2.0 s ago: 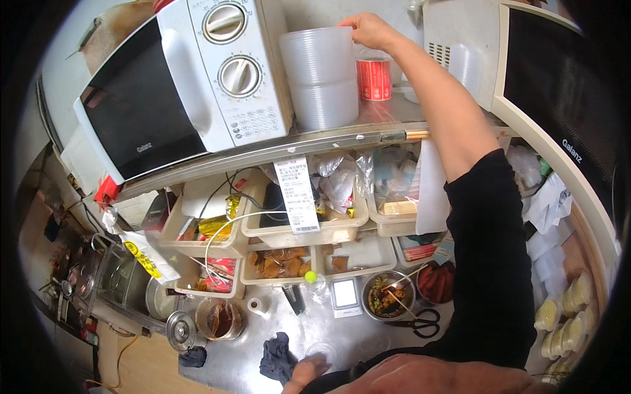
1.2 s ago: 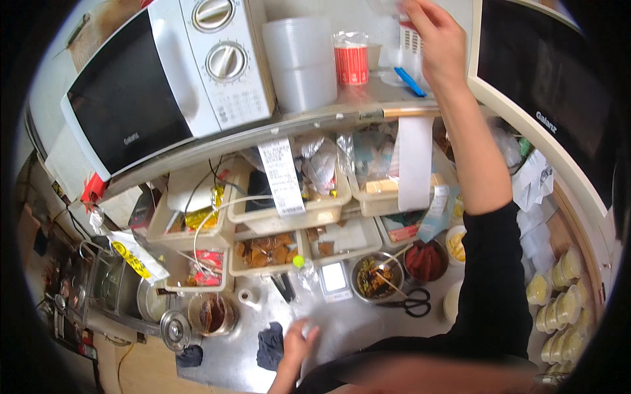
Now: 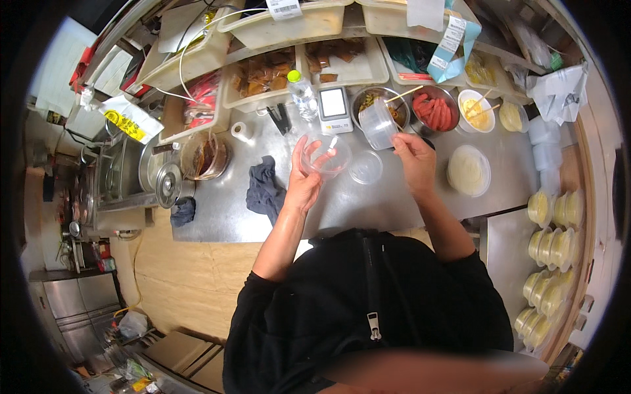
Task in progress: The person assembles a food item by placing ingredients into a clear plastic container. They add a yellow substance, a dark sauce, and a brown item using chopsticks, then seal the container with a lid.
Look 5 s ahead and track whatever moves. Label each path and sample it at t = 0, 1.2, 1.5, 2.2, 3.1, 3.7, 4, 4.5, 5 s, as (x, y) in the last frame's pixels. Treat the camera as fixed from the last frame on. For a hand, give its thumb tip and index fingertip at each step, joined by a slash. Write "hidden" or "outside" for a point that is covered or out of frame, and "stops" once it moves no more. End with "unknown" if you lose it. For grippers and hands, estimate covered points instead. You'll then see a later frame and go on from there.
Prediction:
clear plastic cup: (379, 125) (383, 163) (406, 180) (411, 191) (417, 177) (412, 172) (418, 170) (418, 156) (426, 142)
clear plastic cup: (325, 157) hidden hidden (335, 179) stops
short stack of clear plastic cups: (377, 126) (359, 173) (346, 168) (395, 166) stops
pair of wooden chopsticks: (483, 106) (483, 106) (483, 106) (483, 106) (474, 104) (484, 116) (499, 111) (508, 108) (478, 124)
fried egg: (474, 109) (474, 109) (474, 109) (474, 109) (474, 109) (474, 109) (475, 107) (480, 103) (440, 133)
left hand: (321, 173)/(305, 136) (361, 190)/(346, 152) (347, 193)/(328, 149) (373, 171)/(368, 159) (381, 164)/(406, 170) (375, 158)/(403, 166) (379, 155)/(408, 163) (386, 145)/(408, 147) (397, 127)/(422, 127)
right hand: (396, 139)/(392, 134) (400, 175)/(395, 173) (413, 191)/(413, 187) (416, 214)/(418, 210) (477, 100)/(482, 107) (478, 114)/(478, 118) (494, 110)/(492, 110) (505, 108)/(503, 106) (473, 132)/(468, 131)

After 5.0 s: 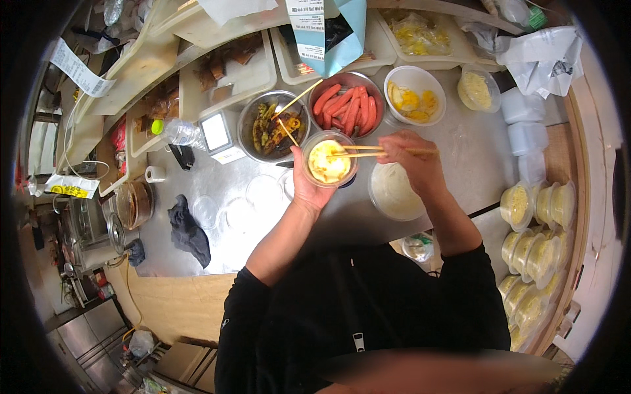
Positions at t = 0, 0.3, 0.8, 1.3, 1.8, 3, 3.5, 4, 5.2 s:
clear plastic cup: (329, 160) (327, 172) (311, 232) (280, 232) (268, 246) (271, 239) stops
pair of wooden chopsticks: (375, 152) (441, 107) (428, 88) (431, 76) (422, 82) (441, 92) (404, 141) (198, 251) (415, 125)
fried egg: (328, 161) (325, 172) (310, 230) (280, 229) (269, 243) (272, 238) stops
fried egg: (404, 99) (404, 99) (404, 99) (404, 99) (404, 99) (408, 105) (390, 123) (237, 218) (243, 212)
left hand: (289, 146)/(330, 136) (285, 158)/(323, 151) (282, 213)/(302, 214) (243, 222)/(266, 213) (242, 241)/(262, 235) (232, 228)/(244, 235) (232, 222)/(238, 228) (241, 219)/(244, 221) (237, 231)/(245, 237)
right hand: (393, 142)/(385, 140) (441, 109)/(441, 106) (428, 82)/(427, 78) (425, 66)/(425, 68) (419, 70)/(417, 71) (455, 73)/(454, 70) (443, 100)/(442, 91) (230, 208)/(227, 204) (422, 118)/(412, 107)

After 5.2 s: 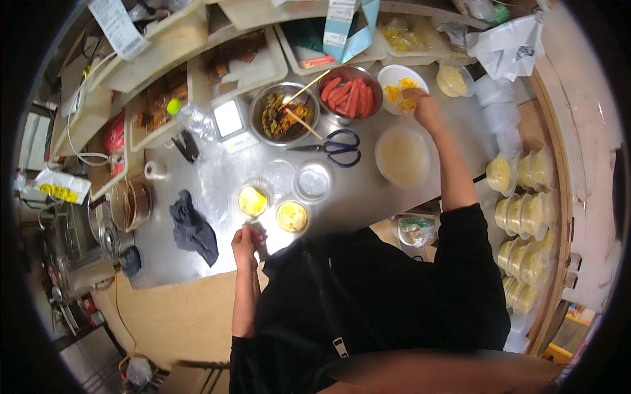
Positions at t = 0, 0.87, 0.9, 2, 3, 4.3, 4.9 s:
clear plastic cup: (292, 217) (292, 217) (292, 217) (292, 217) (292, 217) (302, 205) (307, 204)
clear round plastic lid: (279, 176) (279, 176) (279, 176) (279, 176) (295, 205) (301, 203) (307, 202)
fried egg: (292, 217) (292, 217) (292, 217) (292, 217) (292, 217) (302, 206) (307, 204)
left hand: (244, 223)/(253, 230) (269, 233)/(268, 237) (269, 233)/(269, 237) (277, 232)/(276, 235) (292, 212)/(293, 215) (298, 203)/(291, 205) (303, 204)/(298, 200)
right hand: (412, 103)/(403, 93) (316, 170)/(317, 171) (318, 169)/(318, 169) (260, 54)/(266, 47) (311, 202)/(312, 198) (316, 180)/(314, 176) (325, 185)/(325, 178)

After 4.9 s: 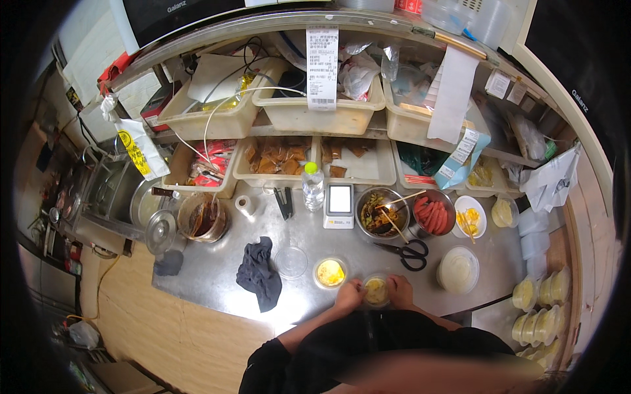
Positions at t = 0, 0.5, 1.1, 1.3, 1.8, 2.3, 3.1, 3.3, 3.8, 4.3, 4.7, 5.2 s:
clear plastic cup: (375, 291) (374, 290) (381, 276) (382, 276) (385, 272) (385, 272) (385, 272) (385, 272) (385, 272) (385, 272) (385, 277) (370, 274)
clear plastic cup: (330, 273) (330, 273) (330, 273) (330, 273) (330, 273) (336, 274) (340, 275) (338, 274) (334, 275) (336, 272) (360, 271) (366, 271)
clear round plastic lid: (375, 289) (374, 288) (382, 275) (382, 275) (385, 271) (385, 271) (385, 271) (385, 271) (385, 271) (385, 271) (385, 276) hidden
clear round plastic lid: (290, 262) (290, 262) (289, 273) (293, 279) (335, 271) (336, 273) (340, 274) (338, 273) (334, 273) (336, 271) (360, 270) (366, 270)
fried egg: (375, 291) (374, 290) (381, 276) (382, 276) (385, 271) (385, 271) (385, 271) (385, 271) (385, 271) (385, 271) (384, 277) hidden
fried egg: (330, 273) (330, 273) (330, 273) (330, 273) (330, 273) (336, 274) (341, 276) (339, 275) (335, 275) (337, 273) (361, 271) (366, 271)
left hand: (366, 291)/(361, 286) (361, 295)/(362, 276) (300, 291)/(296, 276) (299, 299)/(297, 290) (312, 274)/(315, 277) (320, 289)/(323, 280) (350, 291)/(333, 260) (348, 291)/(330, 258) (343, 289)/(329, 255) (343, 288)/(329, 255) (363, 290)/(354, 252) (367, 292)/(361, 252)
right hand: (388, 281)/(390, 275) (382, 286)/(382, 274) (400, 267)/(396, 258) (400, 267)/(396, 259) (374, 269)/(374, 257) (349, 267)/(341, 262) (343, 263)/(337, 258) (341, 264)/(335, 258) (337, 269)/(332, 256) (354, 266)/(352, 252) (402, 278)/(401, 280) (385, 264)/(365, 270)

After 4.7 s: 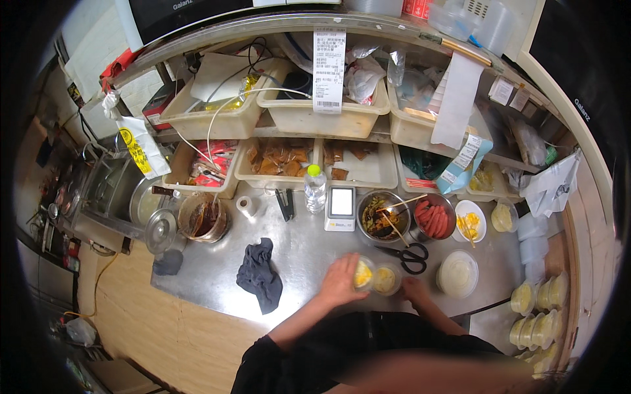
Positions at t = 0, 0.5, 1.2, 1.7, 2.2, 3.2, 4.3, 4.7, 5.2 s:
clear plastic cup: (385, 280) (371, 276) (311, 256) stops
clear plastic cup: (361, 274) (366, 274) (306, 252) stops
short stack of clear plastic cups: (452, 20) (452, 20) (452, 20) (452, 20) (452, 20) (452, 20) (449, 22) (369, 197) (352, 288)
clear round plastic lid: (361, 273) (367, 272) (308, 251) stops
fried egg: (362, 274) (366, 274) (307, 253) stops
left hand: (364, 293)/(355, 255) (367, 295)/(362, 255) (315, 274)/(292, 233) (315, 287)/(288, 263) (295, 286)/(282, 274) (277, 291)/(267, 283) (282, 279)/(275, 271) (348, 271)/(294, 220) (359, 317)/(342, 269)
right hand: (402, 281)/(400, 283) (385, 267)/(365, 273) (347, 277)/(345, 275) (371, 281)/(369, 280) (464, 49)/(458, 40) outside (446, 22)/(450, 20) (387, 218)/(382, 209) (357, 308)/(347, 261)

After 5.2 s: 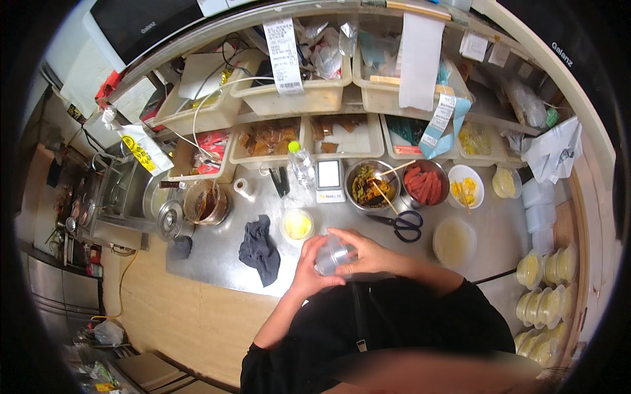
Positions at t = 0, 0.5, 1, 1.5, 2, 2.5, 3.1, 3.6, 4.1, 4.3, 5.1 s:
short stack of clear plastic cups: (334, 256) (336, 271) (343, 283) (343, 286) (341, 268) (336, 259) (326, 255) (325, 251) (331, 252) (338, 256) (347, 262)
left hand: (345, 285)/(325, 238) (345, 293)/(327, 255) (342, 306)/(336, 261) (339, 309)/(336, 266) (309, 266)/(337, 240) (322, 246)/(330, 237) (329, 258)/(316, 238) (336, 263)/(319, 242) (342, 267)/(328, 244) (346, 273)/(339, 252) (347, 275)/(353, 260)
right hand: (339, 275)/(330, 230) (344, 290)/(331, 247) (351, 263)/(353, 258) (351, 273)/(359, 266) (349, 254)/(362, 250) (347, 249)/(353, 240) (340, 268)/(333, 266) (344, 258)/(335, 255) (348, 242)/(341, 254) (350, 240)/(342, 249) (348, 262)/(352, 248)

